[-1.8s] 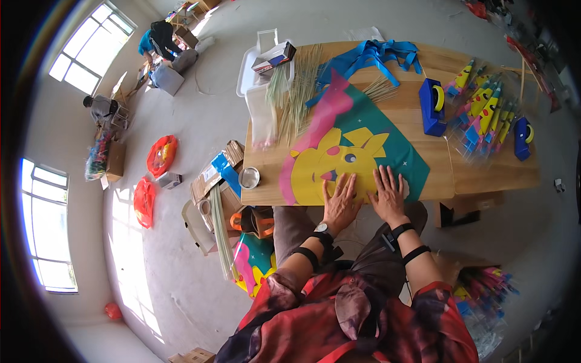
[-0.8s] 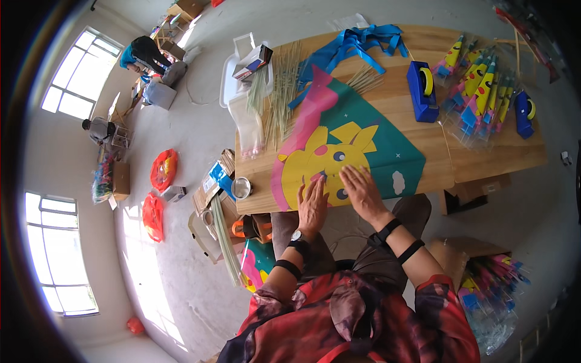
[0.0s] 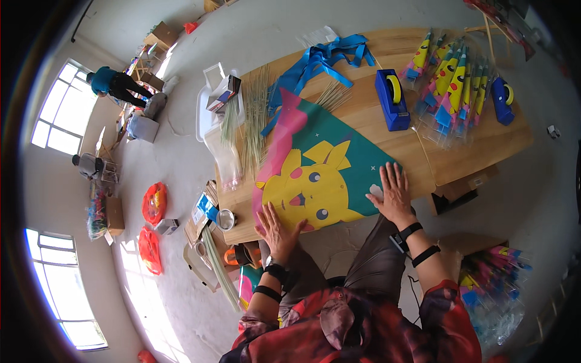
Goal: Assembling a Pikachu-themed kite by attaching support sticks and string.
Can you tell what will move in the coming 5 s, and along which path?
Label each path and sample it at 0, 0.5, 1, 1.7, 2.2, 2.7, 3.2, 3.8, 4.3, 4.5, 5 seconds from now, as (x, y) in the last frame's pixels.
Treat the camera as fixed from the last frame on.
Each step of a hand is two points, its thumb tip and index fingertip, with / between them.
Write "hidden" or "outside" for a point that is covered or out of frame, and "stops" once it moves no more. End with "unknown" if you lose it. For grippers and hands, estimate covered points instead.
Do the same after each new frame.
small bunch of thin sticks: (333, 96) (333, 96) (333, 96) (333, 96) (333, 96) (322, 112) (327, 104) (313, 85) stops
left hand: (304, 222)/(268, 203) (268, 154)/(266, 153) (283, 138)/(278, 134) (294, 139)/(284, 131) (303, 150)/(290, 139) (299, 138)/(298, 134) (312, 110)/(313, 109) (313, 113)/(312, 98) (315, 158)/(313, 140) (317, 177)/(321, 157) (278, 122)/(274, 111)
right hand: (369, 194)/(385, 166) (360, 189)/(364, 168) unknown

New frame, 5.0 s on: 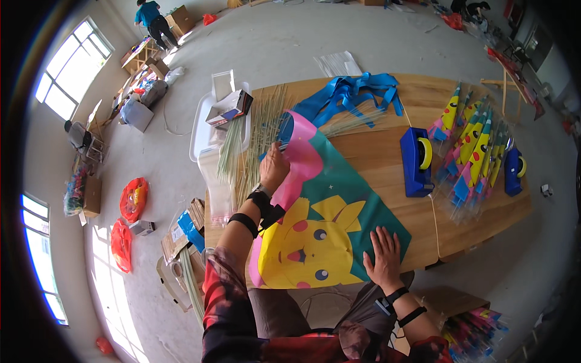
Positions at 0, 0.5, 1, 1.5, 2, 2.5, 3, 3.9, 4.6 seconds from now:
thin kite support stick: hidden hidden hidden hidden (392, 44) (328, 252) (329, 245) (342, 245) (341, 247)
left hand: (287, 159)/(284, 144) (327, 138)/(327, 137) (323, 134)/(324, 133) (322, 128)/(324, 125) (340, 86)/(339, 80) (314, 246)/(311, 242) (301, 251)/(299, 247) (338, 250)/(331, 249) (342, 250)/(333, 249)
right hand: (366, 254)/(374, 232) (366, 253)/(374, 232) (365, 254)/(374, 233) (366, 254)/(374, 233) (366, 251)/(374, 232) (366, 247)/(374, 228) (377, 248)/(386, 227) (408, 248)/(415, 237) (404, 250)/(409, 235)

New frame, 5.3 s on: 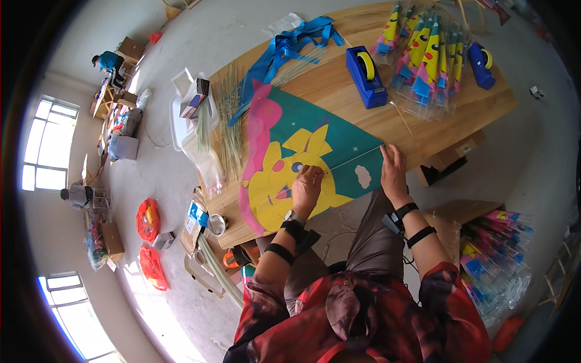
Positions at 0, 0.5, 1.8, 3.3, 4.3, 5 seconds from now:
strip of clear tape: hidden hidden hidden (406, 154) (340, 233) (319, 294)
left hand: (322, 175)/(321, 172) (320, 185)/(318, 174) (322, 203)/(311, 182) (365, 98)/(367, 99) (222, 316)/(208, 306) outside
right hand: (386, 164)/(383, 145) (386, 164)/(383, 146) (387, 154)/(388, 137) (429, 226)/(426, 227) (419, 225)/(421, 223) (364, 218)/(367, 216)

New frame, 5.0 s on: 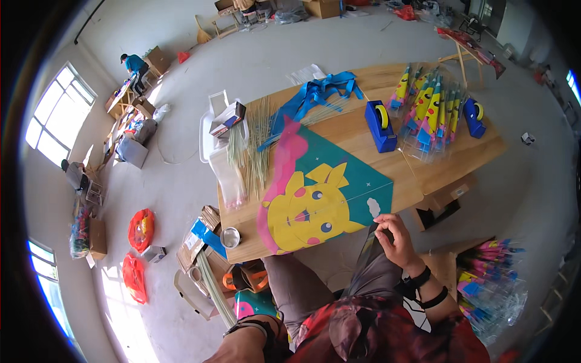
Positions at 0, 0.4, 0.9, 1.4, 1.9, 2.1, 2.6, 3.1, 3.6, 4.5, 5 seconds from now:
strip of clear tape: (358, 270) (353, 283) (353, 285) (354, 285) (319, 287) (318, 243) (335, 236) (329, 226) (333, 219) (335, 211) (333, 210)
left hand: outside outside outside outside (182, 293)/(180, 291) (211, 224)/(210, 221) (246, 218)/(244, 216) (249, 221)/(248, 215) (252, 223)/(251, 221) (266, 230)/(265, 227) (274, 229)/(270, 227)
right hand: (379, 232)/(381, 230) (379, 235)/(382, 234) (377, 237)/(379, 234) (377, 236)/(380, 234) (386, 230)/(389, 227) (401, 226)/(403, 224) (419, 225)/(422, 223) (417, 218)/(420, 214) (406, 203)/(408, 200) (399, 188)/(400, 187) (400, 182)/(400, 182)

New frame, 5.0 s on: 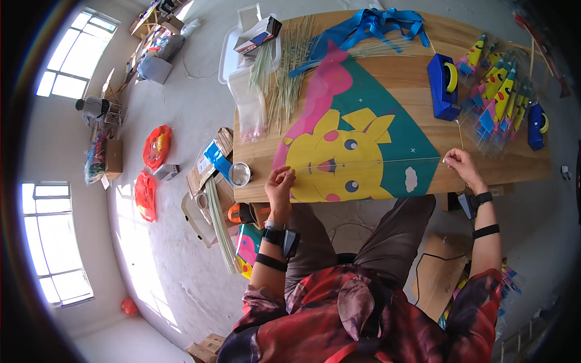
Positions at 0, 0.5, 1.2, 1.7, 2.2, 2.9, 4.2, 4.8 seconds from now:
left hand: (292, 171)/(288, 168) (290, 170)/(284, 168) (291, 169)/(284, 168) (291, 167)/(284, 168) (290, 167)/(283, 167) (292, 167)/(285, 167) (286, 166)/(279, 163) (329, 188)/(318, 163)

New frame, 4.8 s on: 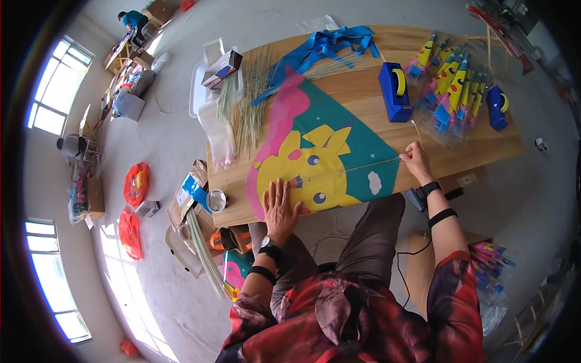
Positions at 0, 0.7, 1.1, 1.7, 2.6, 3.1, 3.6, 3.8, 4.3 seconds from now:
Pikachu kite sheet: (316, 157) (316, 157) (316, 157) (316, 157) (344, 162) (310, 239) (311, 268) (322, 270) (325, 281)
left hand: (300, 203)/(286, 182) (318, 204)/(309, 180) (295, 207)/(285, 187) (311, 225)/(307, 202) (367, 195)/(359, 161) (331, 208)/(327, 190) (310, 226)/(315, 193) (315, 222)/(321, 185) (316, 219)/(327, 171)
right hand: (401, 155)/(409, 150) (344, 182)/(346, 162) (376, 176)/(384, 156) (381, 188)/(385, 194) (321, 229)/(324, 225) (348, 242)/(383, 232) (334, 216)/(325, 183) (335, 198)/(327, 173) (350, 204)/(332, 204)

